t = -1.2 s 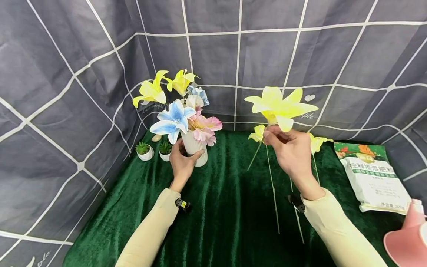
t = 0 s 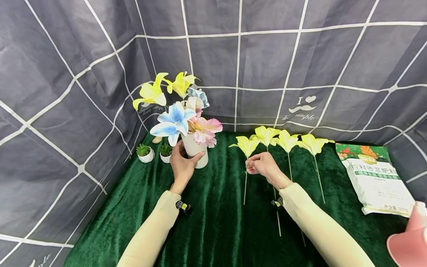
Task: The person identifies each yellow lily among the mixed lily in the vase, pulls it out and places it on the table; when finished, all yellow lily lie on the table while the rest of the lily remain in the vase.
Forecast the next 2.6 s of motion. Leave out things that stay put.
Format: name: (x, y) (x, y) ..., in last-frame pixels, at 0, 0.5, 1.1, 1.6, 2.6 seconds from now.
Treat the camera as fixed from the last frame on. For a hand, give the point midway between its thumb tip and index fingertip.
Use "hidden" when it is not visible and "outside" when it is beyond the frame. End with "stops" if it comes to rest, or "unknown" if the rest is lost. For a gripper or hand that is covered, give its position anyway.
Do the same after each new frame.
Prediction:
right hand: (250, 164) (252, 166) (255, 162) (247, 135) (187, 96)

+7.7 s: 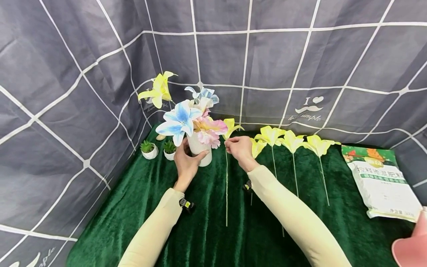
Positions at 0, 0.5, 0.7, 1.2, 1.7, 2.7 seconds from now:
yellow lily with long stem: (230, 128) (230, 135) (230, 136) stops
right hand: (227, 142) (227, 146) (227, 147) (232, 144) (238, 126) (178, 91)

